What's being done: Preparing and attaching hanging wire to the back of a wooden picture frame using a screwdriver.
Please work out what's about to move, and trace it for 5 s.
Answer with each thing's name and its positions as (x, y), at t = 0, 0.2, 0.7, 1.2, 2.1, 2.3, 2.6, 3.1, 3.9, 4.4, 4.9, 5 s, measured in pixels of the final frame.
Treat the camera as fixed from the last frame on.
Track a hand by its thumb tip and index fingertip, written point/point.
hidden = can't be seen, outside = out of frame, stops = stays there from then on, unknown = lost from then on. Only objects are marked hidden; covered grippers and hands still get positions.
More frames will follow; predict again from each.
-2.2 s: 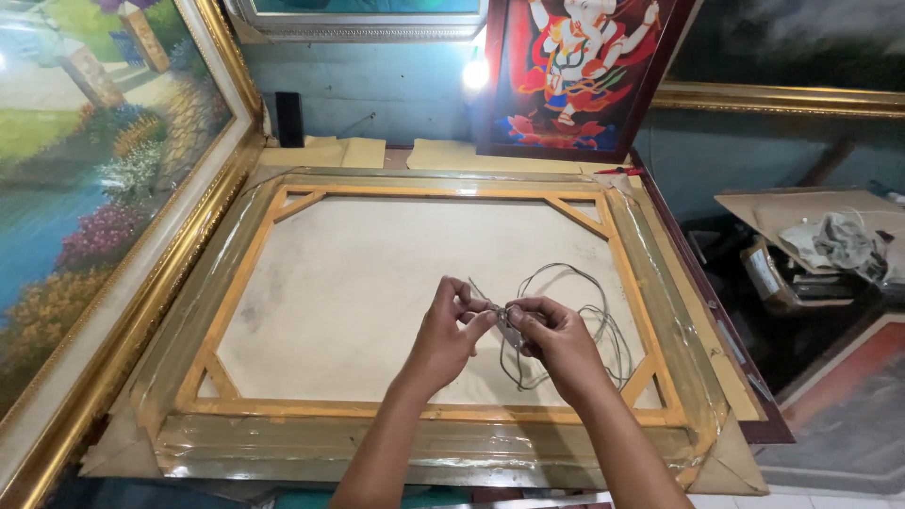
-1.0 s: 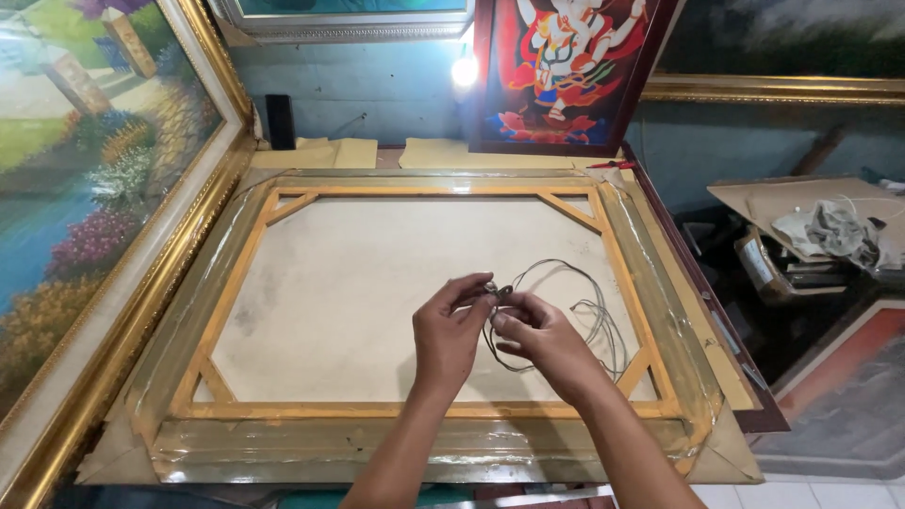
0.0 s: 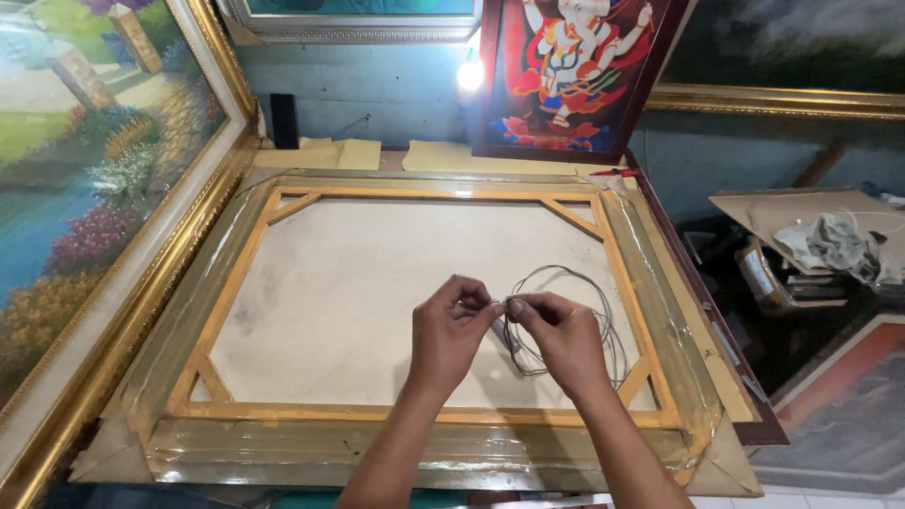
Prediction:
thin dark hanging wire: (560, 314) (559, 313) (556, 313) (546, 298) (475, 298) (461, 300) (496, 294) (492, 309) (429, 324) (391, 346) (351, 321) (357, 320)
left hand: (498, 307)/(485, 300) (496, 310)/(484, 295) (487, 303)/(495, 306) (462, 266)/(479, 306) (347, 270)/(390, 290) (401, 335)/(401, 311) (488, 327)/(403, 219) (464, 288)/(464, 286) (459, 286)/(464, 295) (302, 302)/(281, 305) (502, 293)/(506, 282) (500, 288)/(505, 298)
right hand: (510, 307)/(508, 299) (510, 309)/(509, 303) (508, 306)/(506, 304) (497, 313)/(497, 309) (534, 307)/(534, 302) (538, 304)/(539, 303) (527, 308)/(531, 308) (551, 306)/(548, 303) (555, 297)/(554, 295) (629, 293)/(627, 294) (526, 287)/(517, 291) (525, 293)/(514, 294)

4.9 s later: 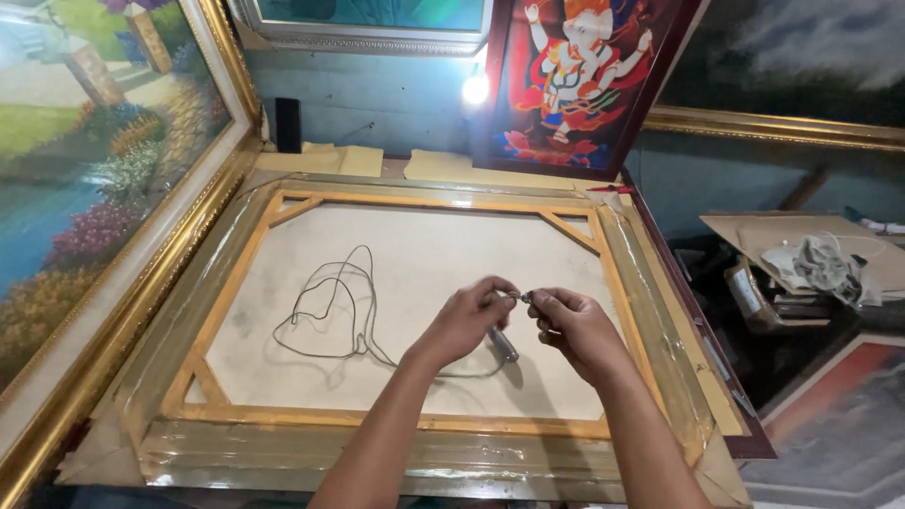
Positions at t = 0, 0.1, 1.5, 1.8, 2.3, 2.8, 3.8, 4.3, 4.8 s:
thin dark hanging wire: (361, 325) (365, 324) (362, 326) (363, 327) (441, 285) (448, 295) (518, 316) (580, 276) (477, 262)
left hand: (511, 302)/(514, 292) (508, 297)/(513, 307) (513, 313)/(493, 283) (509, 311)/(498, 284) (362, 278)/(337, 260) (381, 267)/(388, 265) (457, 292)/(448, 259) (578, 278)/(573, 290) (426, 254)/(428, 268)
right hand: (533, 297)/(524, 300) (532, 303)/(520, 303) (538, 305)/(535, 303) (533, 298)/(532, 295) (630, 287)/(626, 287) (612, 289)/(606, 292) (638, 267)/(630, 274) (685, 272)/(681, 277) (591, 256)/(583, 260)

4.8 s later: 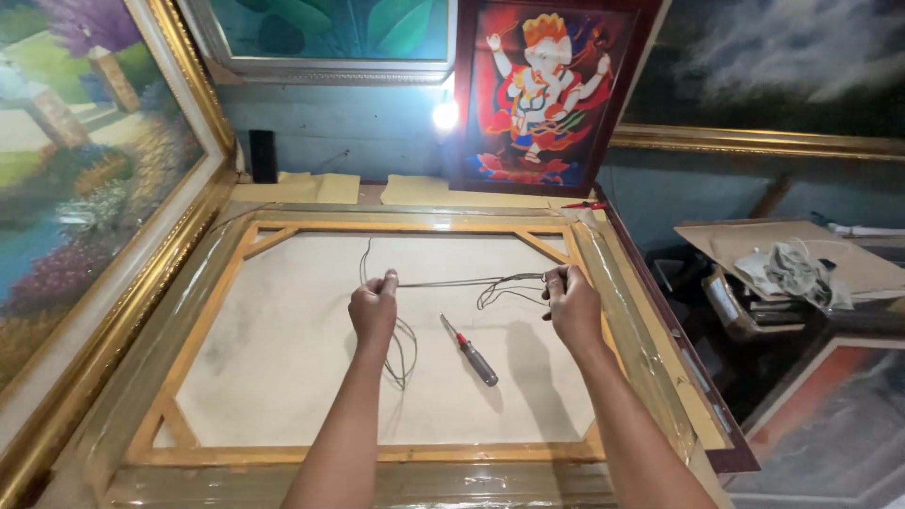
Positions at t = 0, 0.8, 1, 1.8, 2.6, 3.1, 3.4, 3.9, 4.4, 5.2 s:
thin dark hanging wire: (452, 284) (403, 312) (398, 310) (403, 335) (393, 340) (359, 353) stops
small metal hanger ring: hidden hidden hidden hidden hidden (530, 316) (554, 335) (663, 385) (711, 332) hidden
left hand: (395, 280)/(398, 294) (488, 306)/(489, 307) (477, 289)/(466, 304) (392, 302)/(370, 280) (441, 280)/(442, 296) (437, 312)/(400, 299) (551, 334)/(554, 328) (664, 380)/(658, 380) (653, 345)/(655, 347) (605, 334)/(610, 339)
right hand: (554, 276)/(547, 280) (529, 273)/(525, 267) (547, 283)/(544, 281) (548, 284)/(542, 284) (565, 297)/(560, 297) (535, 316)/(531, 309) (560, 337)/(554, 332) (665, 382)/(661, 387) (718, 330)/(706, 326) (689, 312)/(685, 313)

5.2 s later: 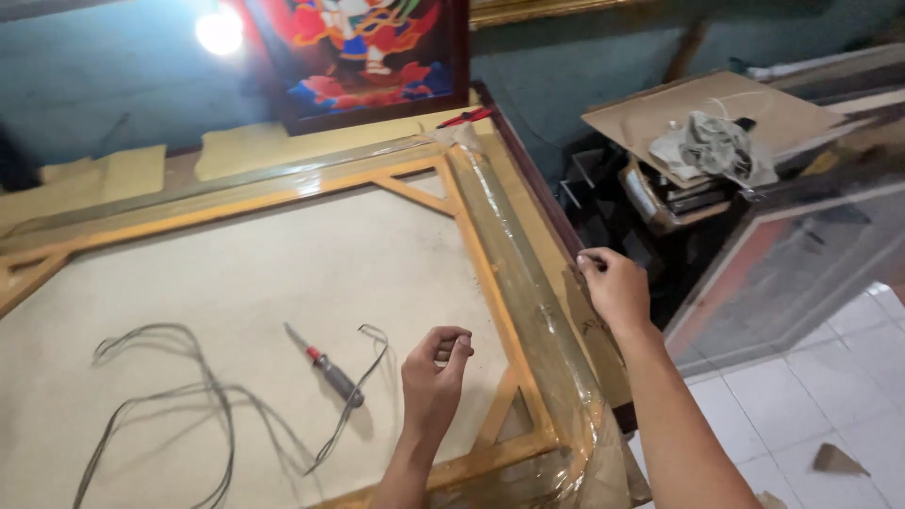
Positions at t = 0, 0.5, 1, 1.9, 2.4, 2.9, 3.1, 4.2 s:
thin dark hanging wire: (219, 403) (133, 460) (99, 451) (183, 431) (489, 356) hidden hidden (60, 396)
crumpled grey cloth rag: (711, 148) (711, 148) (711, 148) (711, 148) (711, 148) (713, 146) (708, 153) (385, 314)
left hand: (463, 340)/(471, 343) (236, 435)/(238, 430) (273, 314)/(289, 328) (500, 280)/(484, 278) (561, 231)/(567, 247) (591, 164)/(587, 163) (572, 165)/(567, 164) outside
right hand: (581, 261)/(579, 259) (361, 397)/(343, 379) (292, 374)/(275, 372) (511, 278)/(500, 262) (736, 183)/(720, 176) (735, 140)/(737, 139) (723, 165)/(712, 163) (391, 279)/(382, 257)

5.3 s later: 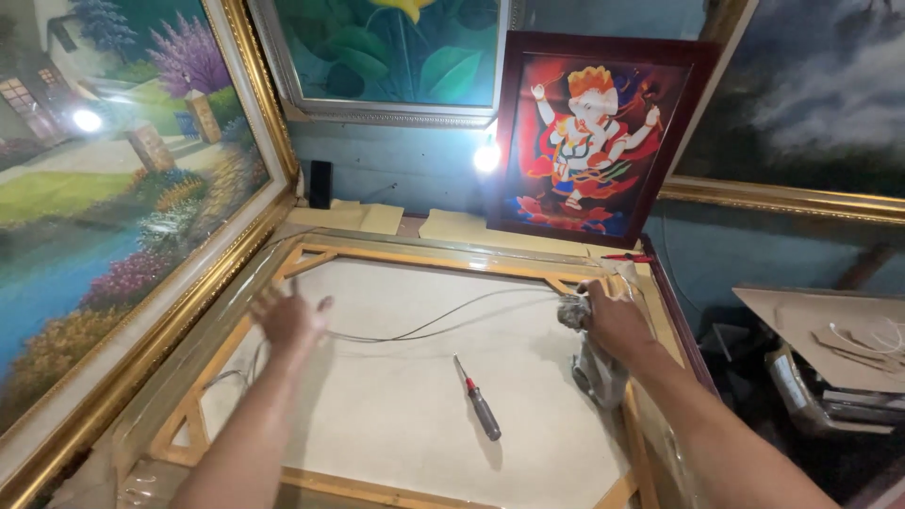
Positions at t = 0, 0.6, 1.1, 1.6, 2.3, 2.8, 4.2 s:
thin dark hanging wire: (410, 334) (259, 342) (284, 313) (323, 268) (384, 191) (438, 135) (419, 222)
crumpled grey cloth rag: (594, 353) (601, 375) (557, 376) stops
left hand: (335, 294)/(305, 295) (247, 236)/(244, 257) (380, 262)/(362, 286) (319, 163)/(320, 181) (303, 195)/(315, 202) (390, 224)/(383, 232) (461, 293)/(425, 209)
right hand: (581, 318)/(582, 294) (609, 350)/(615, 334) (385, 289)/(397, 264) (340, 287)/(354, 273) (491, 201)/(495, 198) (488, 179)/(493, 180) (453, 255)/(455, 245)

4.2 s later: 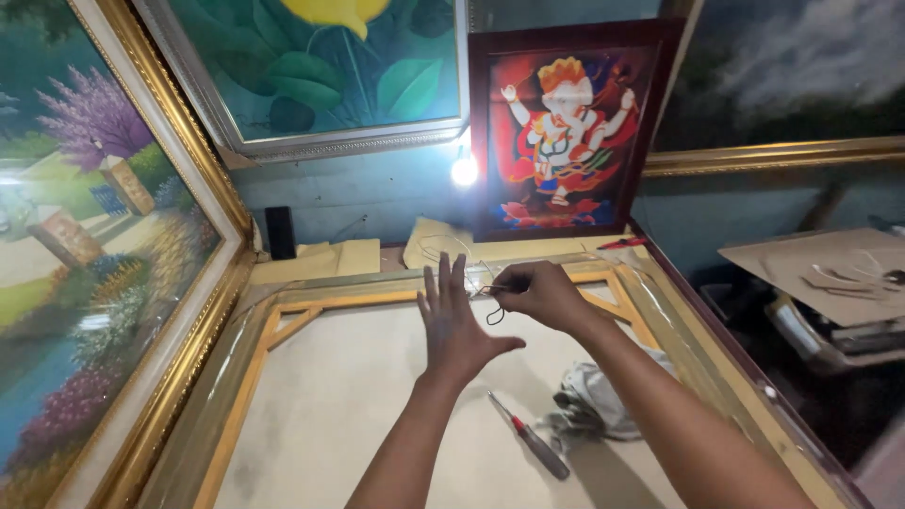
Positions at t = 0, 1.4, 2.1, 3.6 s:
thin dark hanging wire: (474, 280) outside (883, 350) (805, 226)
left hand: (519, 345)/(458, 257) (901, 361)/(868, 369) (769, 359)/(763, 357) (797, 400)/(833, 437)
right hand: (497, 302)/(493, 288) outside (826, 355)/(812, 345) (811, 409)/(794, 404)

